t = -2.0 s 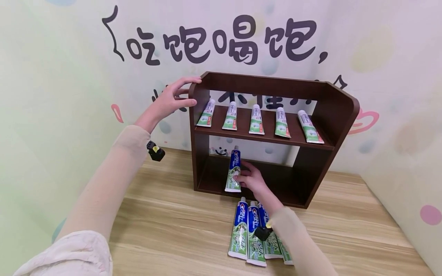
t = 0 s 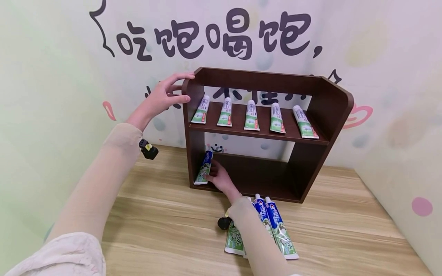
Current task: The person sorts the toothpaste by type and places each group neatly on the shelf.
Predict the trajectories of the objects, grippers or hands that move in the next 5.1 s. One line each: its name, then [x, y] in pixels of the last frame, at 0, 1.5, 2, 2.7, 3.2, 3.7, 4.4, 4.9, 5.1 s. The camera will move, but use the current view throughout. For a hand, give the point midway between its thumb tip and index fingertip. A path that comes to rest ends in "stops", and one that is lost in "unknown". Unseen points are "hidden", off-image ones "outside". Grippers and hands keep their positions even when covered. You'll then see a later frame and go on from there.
right hand: [206, 167] [205, 171] [206, 172] [205, 172] [205, 172] [205, 169] [212, 162] [218, 166] [224, 171]

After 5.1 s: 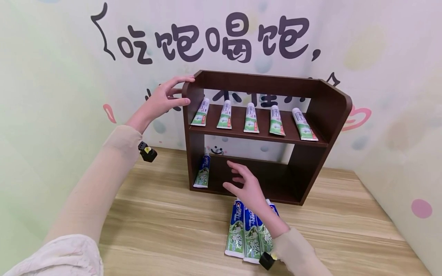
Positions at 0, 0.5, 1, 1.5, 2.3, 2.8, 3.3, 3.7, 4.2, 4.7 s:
blue and green toothpaste tube: [273, 209] [273, 209] [273, 209] [273, 209] [273, 209] [273, 209] [273, 209] [279, 229] stops
right hand: [224, 172] [244, 184] [262, 193] [271, 200] [274, 215] [275, 220] stops

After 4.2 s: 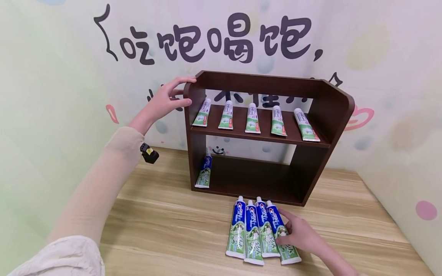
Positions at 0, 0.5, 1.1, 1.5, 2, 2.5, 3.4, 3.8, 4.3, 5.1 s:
blue and green toothpaste tube: [281, 232] [280, 232] [281, 231] [281, 231] [279, 224] [271, 212] [246, 184] [238, 178] [230, 170] [226, 172]
right hand: [276, 225] [276, 223] [279, 223] [279, 223] [279, 216] [272, 205] [249, 180] [241, 174] [233, 166] [229, 168]

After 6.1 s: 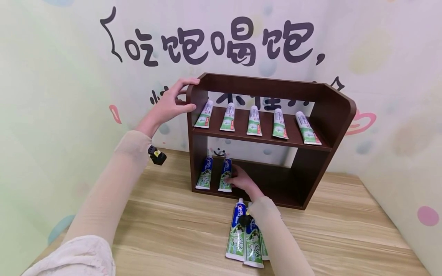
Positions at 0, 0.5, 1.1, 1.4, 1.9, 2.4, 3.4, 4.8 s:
right hand: [227, 171] [227, 173] [227, 173] [227, 174] [228, 174] [228, 174] [233, 169] [251, 179]

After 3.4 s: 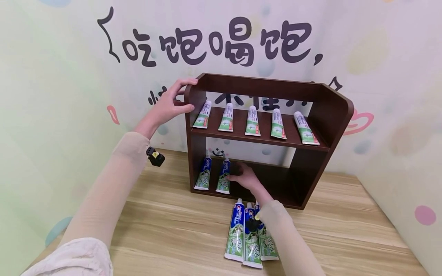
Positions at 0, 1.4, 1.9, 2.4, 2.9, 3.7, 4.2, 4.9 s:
right hand: [232, 169] [250, 179] [257, 189] [260, 200] [261, 210] [259, 220] [260, 221] [262, 220]

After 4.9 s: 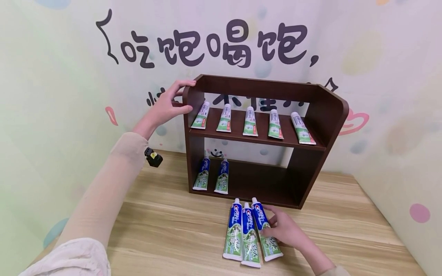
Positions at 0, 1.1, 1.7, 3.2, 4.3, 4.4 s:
blue and green toothpaste tube: [264, 229] [262, 208] [256, 193] [246, 172] [243, 179] [243, 179]
right hand: [260, 219] [260, 199] [256, 185] [249, 167] [245, 173] [244, 173]

